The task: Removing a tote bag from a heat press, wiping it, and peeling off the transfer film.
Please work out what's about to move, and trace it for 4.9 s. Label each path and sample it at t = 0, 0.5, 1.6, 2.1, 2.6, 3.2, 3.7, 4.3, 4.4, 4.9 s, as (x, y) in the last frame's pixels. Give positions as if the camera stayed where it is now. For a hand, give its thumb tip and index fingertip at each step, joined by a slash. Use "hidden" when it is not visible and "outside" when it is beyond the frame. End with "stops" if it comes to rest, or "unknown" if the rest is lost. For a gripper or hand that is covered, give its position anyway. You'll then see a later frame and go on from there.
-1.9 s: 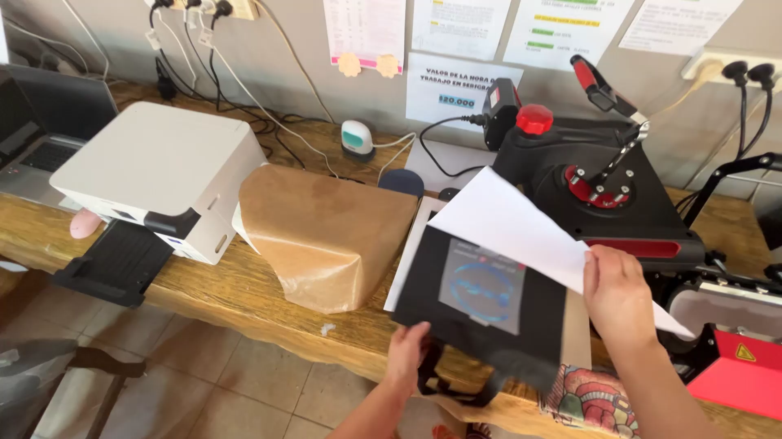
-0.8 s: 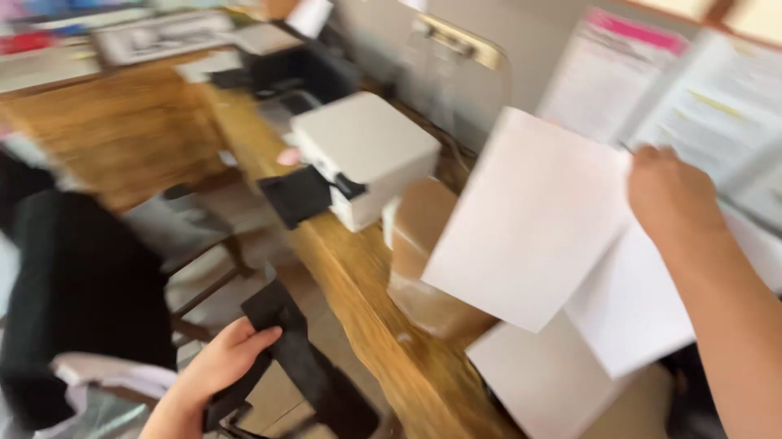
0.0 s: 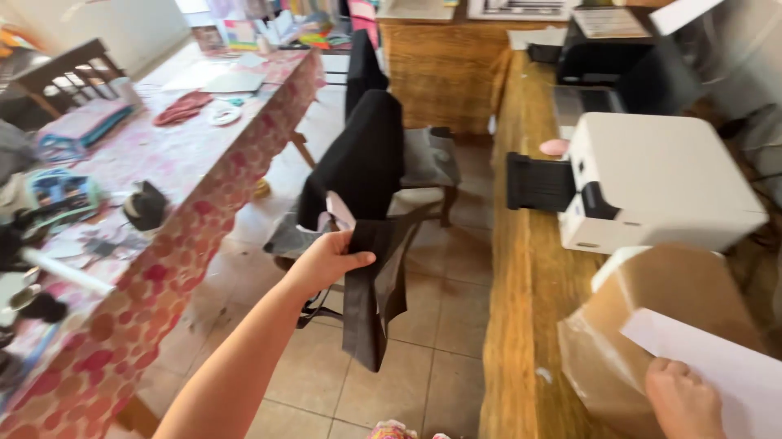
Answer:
black tote bag: (373, 283) (347, 321) (277, 264) (241, 220) (223, 178) (180, 138) (165, 142) (200, 168) (195, 164) (185, 159)
white paper sheets: (721, 363) (665, 352) hidden hidden hidden hidden hidden hidden hidden hidden
translucent transfer film: hidden hidden (270, 266) hidden hidden hidden (165, 127) (191, 165) (185, 162) (176, 157)
left hand: (373, 255)/(378, 251) (357, 279)/(324, 280) (177, 254)/(175, 253) (215, 182)/(197, 194) (164, 169)/(161, 152) (145, 117)/(142, 111) (131, 140)/(125, 135) (187, 176)/(169, 198) (182, 177)/(162, 192) (171, 163)/(155, 167)
right hand: (680, 378)/(672, 374) (569, 353)/(560, 325) (316, 228)/(322, 217) (220, 207)/(224, 195) (217, 138)/(214, 136) (150, 119)/(148, 112) (225, 96)/(221, 94) (256, 140)/(254, 141) (240, 132)/(238, 130) (174, 112)/(162, 110)

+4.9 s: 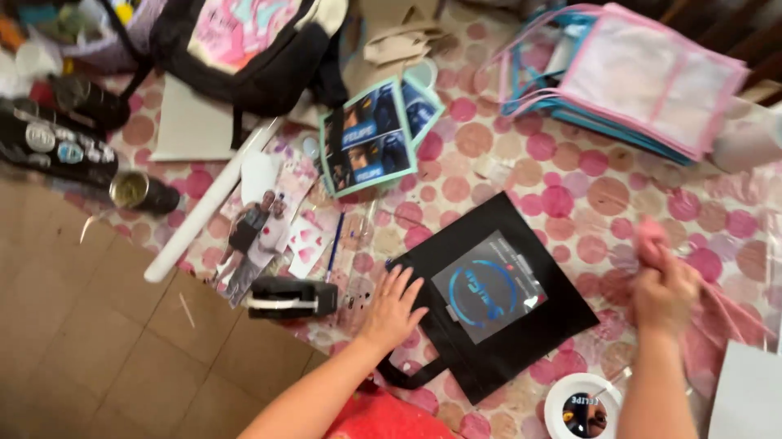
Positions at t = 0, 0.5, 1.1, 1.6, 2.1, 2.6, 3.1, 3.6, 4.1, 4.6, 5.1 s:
pink cloth: (699, 305) (557, 285) (564, 308) (594, 307) (609, 324) (583, 314) (581, 286) (601, 307) (612, 312) (608, 312) (623, 334)
left hand: (426, 310)/(422, 279) (437, 308)/(427, 266) stops
right hand: (655, 270)/(662, 245) (476, 291)/(465, 272) (490, 333)/(472, 325) (528, 319)/(504, 303) (538, 318)/(517, 310) (502, 305)/(488, 294) (508, 260)/(497, 245) (535, 293)/(514, 279) (537, 294)/(514, 277) (531, 293)/(517, 277) (549, 334)/(528, 307)

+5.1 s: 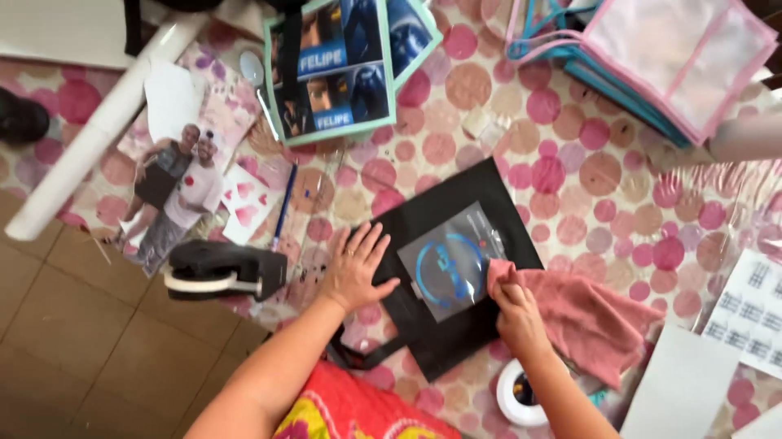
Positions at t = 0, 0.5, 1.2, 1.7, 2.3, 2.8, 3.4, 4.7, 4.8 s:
pink cloth: (580, 317) (585, 313) (548, 295) (523, 275) (505, 276) (502, 285) (505, 276) (567, 278) (523, 297)
left hand: (397, 279)/(388, 236) (398, 276)/(388, 234) (398, 281)/(389, 236) (396, 282)/(385, 237) (381, 265)/(385, 237) stops
right hand: (508, 310)/(492, 283) (516, 301)/(504, 273) (474, 285)/(468, 268) (445, 272)/(439, 255) (428, 271)/(404, 260) (422, 281)/(404, 269) (415, 261)/(406, 247) (489, 254)/(485, 241) (445, 311)/(426, 299)

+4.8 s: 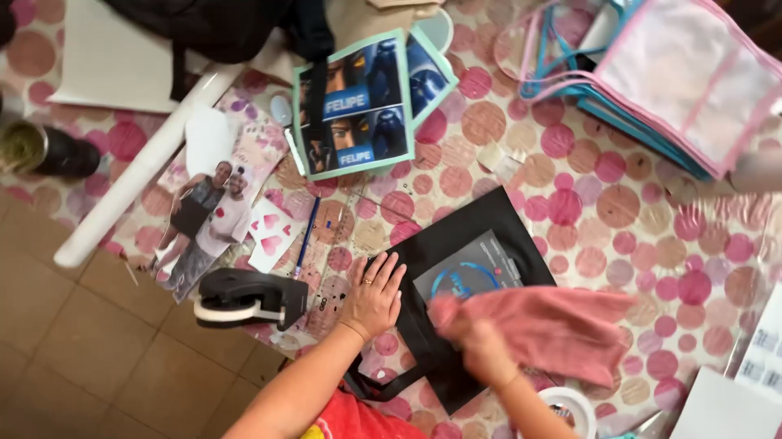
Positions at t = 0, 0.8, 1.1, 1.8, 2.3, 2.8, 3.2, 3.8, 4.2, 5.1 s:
black tote bag: (468, 299) (468, 299) (477, 302) (460, 332) (458, 323) stops
pink cloth: (544, 327) (671, 286) (657, 294) stops
translucent transfer film: (464, 276) (464, 276) (479, 308) (464, 341) (457, 324) (460, 322) (463, 323) stops
left hand: (399, 293)/(407, 265) (399, 293)/(404, 265) (408, 287)/(421, 256) (397, 335)/(399, 308) (387, 343)/(383, 323) (387, 343)/(384, 323) (389, 343)/(390, 323) stops
right hand: (464, 339)/(444, 327) (628, 246)/(641, 221) (558, 319)/(563, 319) (465, 413)/(484, 423) (391, 334)/(410, 323) (408, 324)/(412, 320) (426, 325)/(428, 324) (431, 326)/(432, 325) (439, 324)/(439, 323) (447, 321)/(447, 322)

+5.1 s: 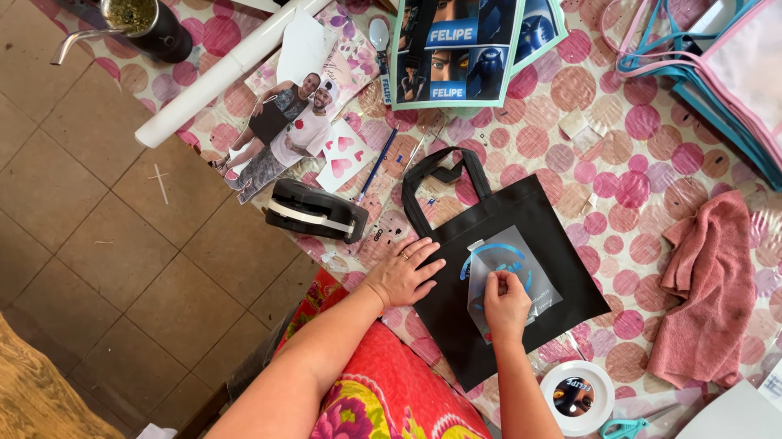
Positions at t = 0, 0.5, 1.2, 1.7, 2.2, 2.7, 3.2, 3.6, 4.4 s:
right hand: (494, 275)/(493, 276) (467, 259)/(477, 250) (492, 241)/(494, 239) (612, 255)/(621, 266) (434, 286)/(453, 251) (494, 277)/(490, 272) (461, 273)/(466, 256) (493, 277)/(488, 274) (507, 290)/(503, 286)

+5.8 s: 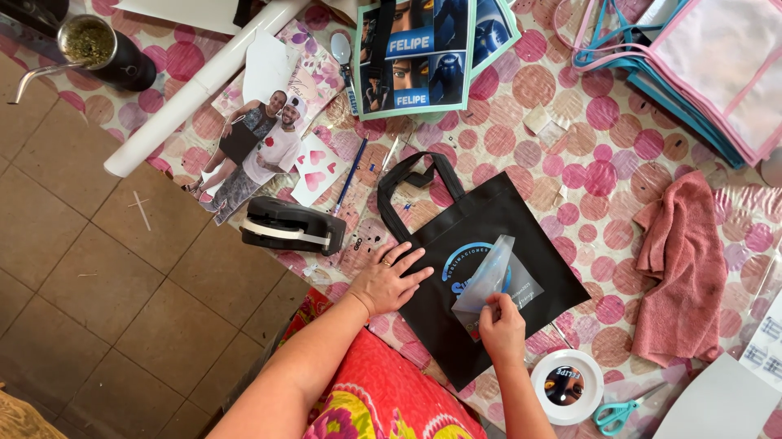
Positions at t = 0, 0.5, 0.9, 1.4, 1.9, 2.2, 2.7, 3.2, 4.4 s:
translucent transfer film: (496, 287) (495, 286) (483, 289) (482, 295) (485, 296) (486, 297) (489, 299) (490, 299) (496, 309)
left hand: (416, 285)/(431, 270) (416, 284)/(432, 270) (448, 284)/(467, 265) (463, 267)/(484, 246) stops
right hand: (489, 309)/(488, 305) (488, 303)/(487, 301) (512, 256)/(508, 240) (499, 271)/(493, 259) (502, 281)/(498, 271) (505, 288)/(500, 278) (510, 297)/(505, 287) (513, 302)/(508, 293) (529, 320)/(524, 314)

